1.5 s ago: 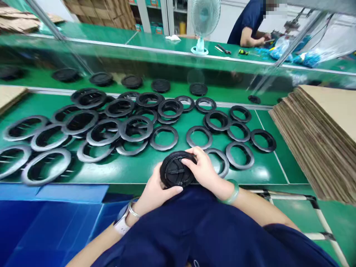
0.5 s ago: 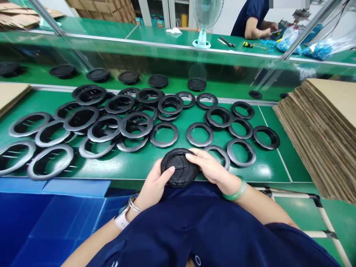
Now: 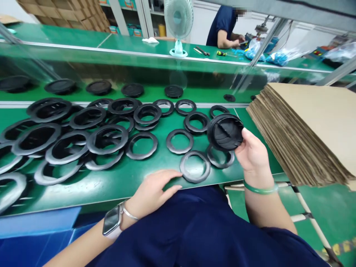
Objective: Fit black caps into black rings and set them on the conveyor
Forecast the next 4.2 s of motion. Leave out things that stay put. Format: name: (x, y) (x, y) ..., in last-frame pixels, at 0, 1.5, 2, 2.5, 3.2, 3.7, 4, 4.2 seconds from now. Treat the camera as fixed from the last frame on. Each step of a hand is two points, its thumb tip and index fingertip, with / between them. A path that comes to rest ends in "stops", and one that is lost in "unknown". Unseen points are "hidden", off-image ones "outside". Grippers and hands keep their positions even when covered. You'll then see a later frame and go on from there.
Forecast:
black plastic ring: (225, 133) (193, 93) stops
black round cap: (226, 134) (193, 93) stops
black plastic ring: (195, 166) hidden (172, 171) (169, 170) (171, 171) (170, 169) (169, 175) (170, 175)
black round cap: (229, 97) (224, 90) (170, 167) (168, 170) (169, 171) (169, 170) (169, 177) (170, 177)
right hand: (241, 130)/(235, 128) (223, 87)/(223, 86) (176, 168)/(172, 166) (170, 174)/(165, 172) (170, 171)/(166, 163) (177, 162)/(176, 153) (171, 168)/(175, 163) (172, 169)/(176, 164)

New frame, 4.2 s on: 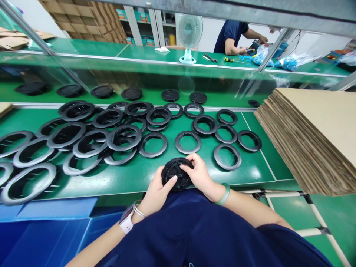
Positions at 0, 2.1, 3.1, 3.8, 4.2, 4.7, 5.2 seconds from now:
black plastic ring: (178, 174) (211, 94) stops
black round cap: (178, 175) (211, 94) stops
black plastic ring: (187, 142) (182, 161) (180, 165) (180, 165) (181, 166) (181, 165) (177, 170)
black round cap: (254, 103) (224, 99) (179, 165) (179, 165) (179, 166) (180, 165) (177, 171)
left hand: (175, 174)/(171, 168) (187, 165)/(180, 163) (180, 178)/(173, 167) (179, 178)/(173, 168) (181, 176)/(173, 166) (183, 180)/(173, 164) (177, 168)/(174, 165)
right hand: (181, 166)/(186, 162) (230, 96)/(228, 95) (184, 166)/(178, 164) (182, 165)/(179, 165) (182, 165)/(176, 159) (188, 157)/(187, 149) (179, 172)/(183, 160)

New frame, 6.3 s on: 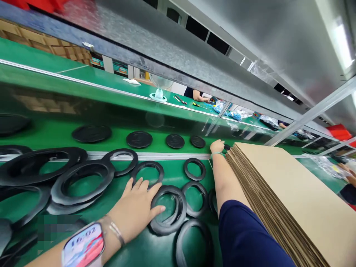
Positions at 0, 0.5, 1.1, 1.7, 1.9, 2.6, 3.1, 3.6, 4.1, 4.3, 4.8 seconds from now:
black plastic ring: (167, 208) (171, 224) outside outside outside outside outside outside outside outside outside
black round cap: hidden hidden (177, 219) outside outside outside outside outside outside outside outside
left hand: (160, 205)/(161, 184) (156, 243)/(165, 236) outside outside outside outside outside outside outside outside outside
right hand: (218, 143)/(218, 142) (213, 143)/(214, 145) (172, 239)/(159, 239) outside outside outside outside outside outside outside outside

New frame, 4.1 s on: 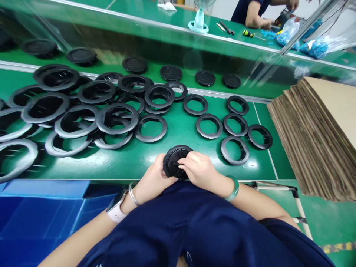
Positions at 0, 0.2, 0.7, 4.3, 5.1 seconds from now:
black plastic ring: (179, 162) (179, 163) (179, 162) (240, 87) (240, 87)
black round cap: (179, 162) (179, 163) (179, 162) (240, 87) (240, 87)
black round cap: hidden hidden hidden (326, 63) outside
right hand: (182, 165)/(180, 164) (184, 164)/(180, 163) (185, 164)/(178, 156) (342, 60)/(328, 64) outside

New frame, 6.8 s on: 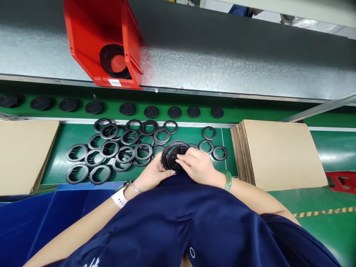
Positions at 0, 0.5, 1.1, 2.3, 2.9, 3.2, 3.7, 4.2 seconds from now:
black plastic ring: (176, 157) (177, 157) (177, 158) (175, 157) (174, 156) (176, 156) (179, 155) (224, 160)
black round cap: (176, 158) (176, 157) (176, 158) (174, 158) (174, 156) (176, 157) (179, 155) (224, 160)
left hand: (176, 172)/(173, 153) (175, 172)/(172, 153) (175, 174)/(171, 156) (175, 173)/(169, 154) (176, 171)/(166, 153) (178, 169)/(169, 148) (184, 145)/(180, 143) (210, 129)/(214, 130)
right hand: (179, 160)/(178, 157) (177, 160)/(175, 158) (177, 161)/(177, 161) (176, 161)/(173, 153) (180, 152)/(178, 141) (181, 148)/(184, 146) (186, 150)/(190, 144) (247, 145)/(241, 146)

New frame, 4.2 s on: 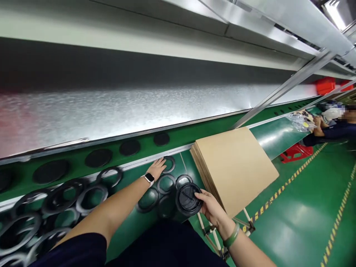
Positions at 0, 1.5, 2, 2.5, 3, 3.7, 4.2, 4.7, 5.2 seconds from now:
black plastic ring: (189, 199) (182, 130) stops
black round cap: (189, 199) (182, 130) stops
black plastic ring: (167, 164) (209, 186) (249, 158) (238, 159) (229, 167) (203, 187) (127, 249) (134, 239) (137, 237)
black round cap: hidden hidden (253, 121) (239, 122) (252, 120) (220, 179) (123, 257) (131, 245) (135, 243)
left hand: (159, 169)/(166, 168) (207, 183)/(208, 182) (249, 156)/(247, 158) (237, 154)/(237, 157) unknown
right hand: (194, 192)/(192, 191) (242, 165)/(238, 161) (263, 126)/(260, 126) (242, 123)/(239, 120) (253, 120)/(253, 119) (227, 178)/(222, 176) outside (134, 257)/(127, 252) (136, 254)/(135, 247)

